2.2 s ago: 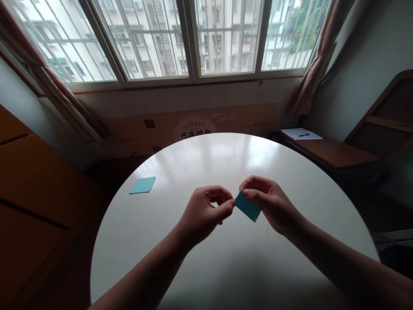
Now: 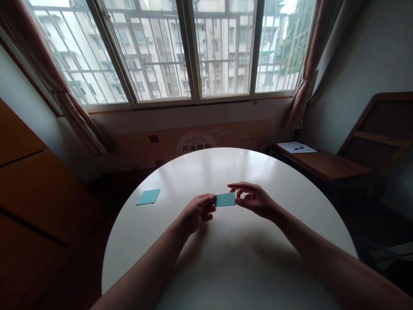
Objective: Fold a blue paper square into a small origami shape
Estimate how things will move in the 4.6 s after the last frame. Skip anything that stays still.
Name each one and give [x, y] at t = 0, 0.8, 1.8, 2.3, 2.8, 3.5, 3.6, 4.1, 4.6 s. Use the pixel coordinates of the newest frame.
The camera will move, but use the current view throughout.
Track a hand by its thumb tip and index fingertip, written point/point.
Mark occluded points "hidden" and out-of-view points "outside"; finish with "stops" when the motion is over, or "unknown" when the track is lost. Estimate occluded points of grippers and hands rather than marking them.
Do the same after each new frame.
folded blue paper: [225, 200] [231, 208] [236, 214] [237, 214] [236, 214] [232, 212] [230, 205] [225, 207] [227, 206]
left hand: [220, 196]/[216, 200] [229, 203]/[226, 208] [226, 206]/[228, 203] [226, 205]/[229, 205] [223, 201]/[222, 206] [224, 206]/[223, 210] [221, 203]/[221, 206] [223, 200]/[220, 206] [224, 201]/[222, 203]
right hand: [234, 201]/[228, 189] [231, 200]/[232, 202] [227, 202]/[229, 207] [226, 204]/[230, 209] [225, 209]/[229, 213] [227, 208]/[227, 209] [228, 204]/[228, 205] [229, 203]/[229, 205] [230, 202]/[233, 205]

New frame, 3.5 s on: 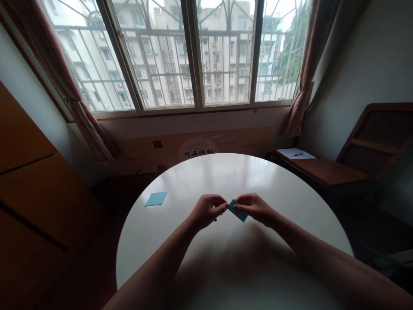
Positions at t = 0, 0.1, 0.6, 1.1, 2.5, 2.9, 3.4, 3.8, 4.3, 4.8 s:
folded blue paper: [237, 211] [235, 205] [230, 206] [232, 206] [240, 201] [239, 214] [240, 221] [227, 199] [232, 205] [228, 208]
left hand: [229, 206]/[229, 209] [227, 203]/[226, 206] [229, 200]/[226, 206] [230, 200]/[227, 203] [222, 201]/[221, 201] [237, 211]/[234, 220] [238, 211]/[236, 225] [226, 192]/[226, 205] [232, 200]/[232, 207] [231, 201]/[229, 208]
right hand: [233, 207]/[232, 209] [234, 203]/[233, 205] [234, 203]/[234, 205] [236, 201]/[238, 205] [241, 199]/[244, 202] [235, 209]/[237, 210] [237, 216]/[239, 219] [245, 192]/[247, 195] [234, 205]/[238, 205] [236, 207]/[237, 203]

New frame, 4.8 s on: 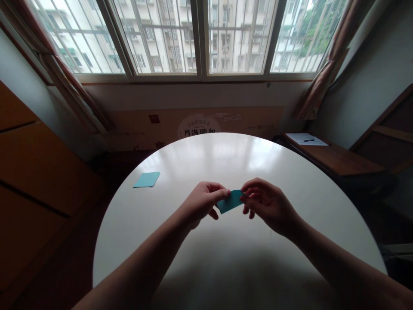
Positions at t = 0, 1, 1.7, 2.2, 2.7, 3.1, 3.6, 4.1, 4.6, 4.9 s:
folded blue paper: [230, 201] [230, 199] [228, 206] [231, 208] [228, 203] [232, 218] [233, 225] [232, 228] [239, 239] [242, 239]
left hand: [234, 193]/[231, 201] [236, 187]/[233, 193] [236, 194]/[234, 194] [236, 202]/[235, 195] [226, 193]/[226, 189] [223, 214]/[230, 214] [231, 235]/[235, 225] [229, 232]/[231, 226] [227, 253]/[235, 258] [232, 264]/[241, 257]
right hand: [241, 202]/[242, 196] [243, 195]/[241, 191] [238, 201]/[237, 198] [238, 210]/[231, 198] [239, 210]/[237, 210] [240, 227]/[237, 229] [239, 239]/[233, 239] [236, 231]/[233, 232] [244, 244]/[246, 243] [249, 244]/[252, 244]

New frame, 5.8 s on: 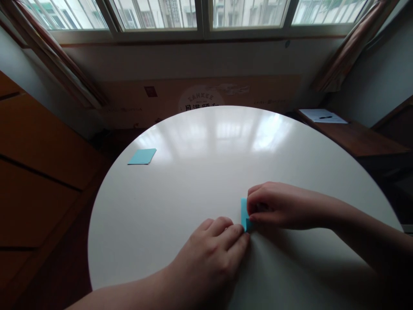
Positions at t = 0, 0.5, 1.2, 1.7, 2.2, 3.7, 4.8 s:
left hand: [241, 257]/[253, 239] [235, 243]/[243, 232] [237, 240]/[244, 238] [235, 241]/[247, 227] [235, 244]/[246, 234] [235, 243]/[242, 236] [234, 241]/[245, 232]

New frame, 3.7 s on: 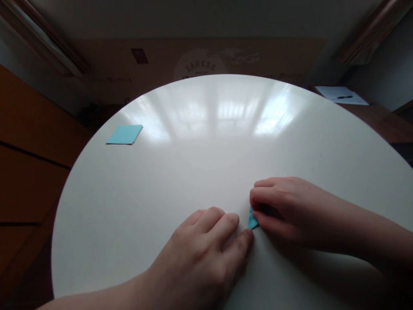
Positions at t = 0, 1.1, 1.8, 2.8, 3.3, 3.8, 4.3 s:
folded blue paper: [252, 220] [252, 221] [253, 219] [253, 218] [259, 212] stops
left hand: [240, 251]/[248, 240] [239, 254]/[254, 237] [240, 250]/[253, 234] [241, 257]/[257, 233] [245, 264]/[259, 238] stops
right hand: [259, 214]/[270, 221] [259, 215]/[272, 220] [258, 214]/[270, 219] [258, 214]/[269, 221] [271, 212]/[273, 213] [278, 226]/[268, 237] [279, 218]/[269, 229]

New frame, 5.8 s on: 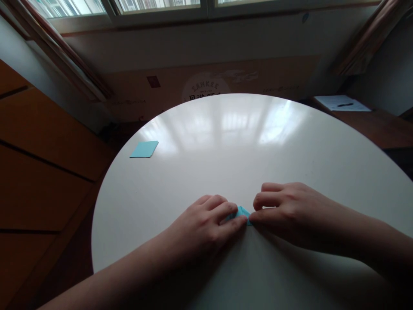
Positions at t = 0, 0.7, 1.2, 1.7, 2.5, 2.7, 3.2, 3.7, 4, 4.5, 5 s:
folded blue paper: [242, 215] [246, 215] [245, 214] [246, 214] [246, 218] [243, 216] [243, 217] [245, 222] [243, 227] stops
left hand: [234, 230]/[248, 219] [235, 230]/[247, 219] [236, 233]/[247, 218] [234, 233]/[247, 219] [238, 235]/[249, 226] [240, 237]/[251, 226] [239, 236]/[249, 227] [234, 232]/[241, 223] [233, 225]/[238, 223] [234, 226]/[242, 218] [236, 226]/[242, 219]
right hand: [261, 219]/[258, 228] [251, 210]/[251, 218] [257, 213]/[255, 219] [274, 221]/[279, 233] [259, 225]/[251, 229] [259, 224]/[251, 228] [258, 222]/[252, 227] [260, 227]/[251, 224] [259, 227]/[252, 228] [258, 225]/[248, 224] [259, 223]/[246, 226]

